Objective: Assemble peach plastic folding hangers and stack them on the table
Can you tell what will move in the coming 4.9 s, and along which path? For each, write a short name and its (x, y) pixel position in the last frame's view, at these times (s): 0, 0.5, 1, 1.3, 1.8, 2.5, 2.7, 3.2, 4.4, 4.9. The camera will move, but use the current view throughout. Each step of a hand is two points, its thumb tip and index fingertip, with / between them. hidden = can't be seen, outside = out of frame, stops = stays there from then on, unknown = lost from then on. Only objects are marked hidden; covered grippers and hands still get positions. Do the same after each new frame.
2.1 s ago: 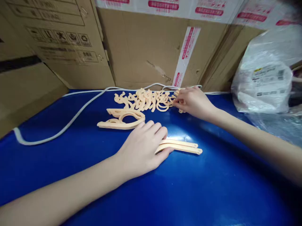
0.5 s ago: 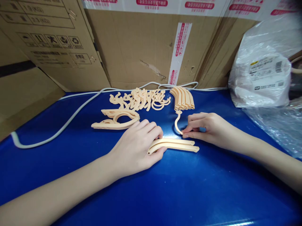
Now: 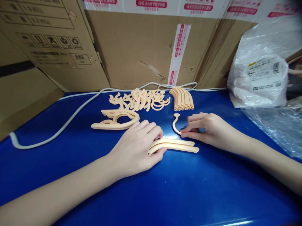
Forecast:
peach plastic hanger hook: (174, 126) (174, 126) (175, 124) (175, 123) (176, 124) (177, 123) (178, 123) (180, 124) (176, 127) (176, 128)
notched peach hanger piece: (117, 100) (117, 100) (117, 100) (119, 101) (120, 102) (129, 89) (157, 113) (160, 124) (156, 129) (156, 129)
left hand: (163, 145)/(159, 143) (151, 113)/(146, 110) (123, 92)/(107, 98) (121, 97)/(108, 99) (123, 96)/(112, 99) (139, 76)/(134, 78) (172, 107)/(168, 107) (172, 122)/(169, 123) (154, 136)/(153, 131) (155, 138)/(152, 132)
right hand: (182, 134)/(182, 137) (183, 134)/(182, 136) (184, 133)/(184, 136) (184, 133)/(183, 135) (184, 133)/(184, 135) (186, 132)/(187, 135) (188, 131)/(189, 134) (189, 132)/(191, 135) (179, 133)/(169, 126) (179, 134)/(169, 130)

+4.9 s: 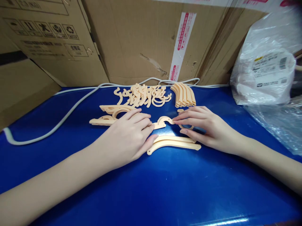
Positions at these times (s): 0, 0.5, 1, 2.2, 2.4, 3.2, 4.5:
peach plastic hanger hook: (180, 125) (180, 125) (180, 125) (180, 125) (180, 125) (183, 123) (189, 114)
curved peach hanger arm: (173, 143) (173, 143) (173, 143) (173, 143) (173, 143) (175, 144) (181, 146)
left hand: (157, 135)/(154, 128) (158, 137)/(155, 123) (161, 139)/(155, 122) (160, 135)/(155, 123) (158, 134)/(154, 127) (160, 146)/(155, 149) (163, 147)/(161, 147)
right hand: (182, 131)/(172, 126) (181, 131)/(171, 120) (182, 131)/(173, 124) (182, 131)/(172, 120) (186, 122)/(176, 116) (189, 119)/(183, 117) (184, 125)/(182, 127)

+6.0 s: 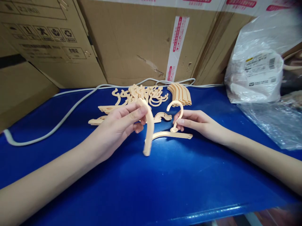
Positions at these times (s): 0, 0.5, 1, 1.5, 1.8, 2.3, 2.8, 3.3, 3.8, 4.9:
curved peach hanger arm: (150, 126) (152, 123) (150, 134) (149, 132) (148, 134) (150, 134) (153, 135) (155, 136) (154, 135) (152, 134)
left hand: (149, 106)/(151, 118) (153, 125)/(144, 134) (161, 138)/(152, 136) (163, 136)/(151, 132) (159, 134)/(157, 132) (159, 135)/(161, 135) (160, 136)/(163, 133) (161, 138)/(166, 133) (158, 135)/(165, 132) (159, 137)/(164, 132)
right hand: (175, 122)/(174, 127) (176, 121)/(176, 128) (177, 121)/(178, 127) (179, 121)/(178, 123) (180, 121)/(178, 119) (181, 115)/(179, 115) (179, 117)/(175, 108) (180, 118)/(174, 109) (179, 117)/(175, 109) (179, 120)/(180, 112)

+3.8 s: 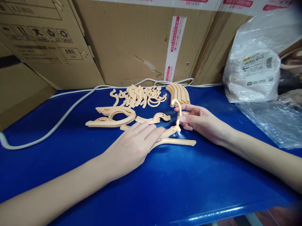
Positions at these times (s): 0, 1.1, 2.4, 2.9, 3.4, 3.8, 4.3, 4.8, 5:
peach plastic hanger hook: (180, 111) (182, 111) (182, 109) (181, 111) (180, 113) (184, 111) (186, 108) (181, 111) (179, 112)
curved peach hanger arm: (152, 137) (150, 136) (149, 134) (151, 135) (150, 134) (147, 134) (147, 130) (151, 136) (152, 137)
left hand: (156, 137)/(163, 134) (157, 139)/(162, 133) (157, 134)/(163, 128) (156, 135)/(165, 129) (155, 139)/(164, 131) (155, 137)/(161, 130) (152, 131)/(159, 121) (158, 137)/(166, 130) (158, 140)/(167, 132)
right hand: (177, 118)/(173, 110) (177, 121)/(178, 112) (178, 118)/(173, 101) (178, 120)/(174, 103) (177, 122)/(174, 106) (179, 119)/(177, 102) (180, 118)/(179, 101) (178, 122)/(177, 103) (178, 123)/(176, 105)

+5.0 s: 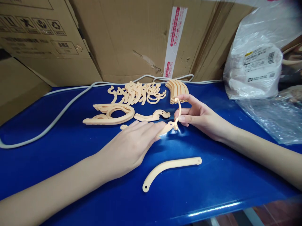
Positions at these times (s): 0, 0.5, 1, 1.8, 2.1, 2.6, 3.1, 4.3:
peach plastic hanger hook: (180, 108) (180, 109) (185, 107) (180, 111) (182, 109) (185, 108) (184, 109) (158, 109)
curved peach hanger arm: (151, 134) (148, 132) (146, 131) (151, 134) (150, 134) (148, 133) (148, 133) (138, 152)
curved peach hanger arm: (169, 164) (169, 164) (169, 164) (169, 164) (169, 164) (169, 164) (169, 164) (168, 154)
left hand: (158, 137)/(167, 129) (153, 135)/(163, 127) (154, 133)/(163, 125) (155, 138)/(169, 127) (155, 137)/(168, 127) (155, 136)/(165, 127) (151, 134)/(164, 126) (164, 131)/(162, 127)
right hand: (178, 120)/(176, 101) (178, 119)/(175, 102) (179, 117)/(176, 99) (179, 120)/(171, 102) (180, 118)/(173, 101) (180, 118)/(174, 100) (178, 117)/(172, 100) (170, 154)/(168, 154)

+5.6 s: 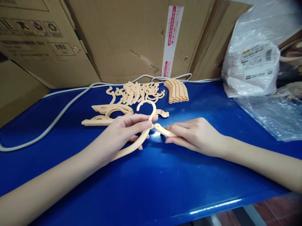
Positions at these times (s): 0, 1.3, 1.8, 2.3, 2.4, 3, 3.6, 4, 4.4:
peach plastic hanger hook: (154, 107) (156, 110) (156, 108) (158, 111) (159, 111) (162, 112) (167, 118) (172, 123) (174, 127)
curved peach hanger arm: (131, 149) (133, 152) (134, 149) (137, 148) (137, 148) (125, 149) (123, 141) stops
left hand: (157, 123)/(158, 121) (158, 130)/(157, 131) (157, 128)/(156, 134) (157, 126)/(158, 136) (156, 127)/(158, 140) (154, 131)/(148, 146) (157, 144)/(143, 151) (158, 148)/(151, 146) (159, 151)/(156, 144)
right hand: (167, 141)/(172, 139) (166, 143)/(162, 134) (166, 142)/(168, 140) (167, 142)/(167, 140) (167, 143)/(167, 141) (168, 143)/(167, 141) (167, 144)/(171, 131) (166, 150)/(165, 111) (167, 152)/(164, 108)

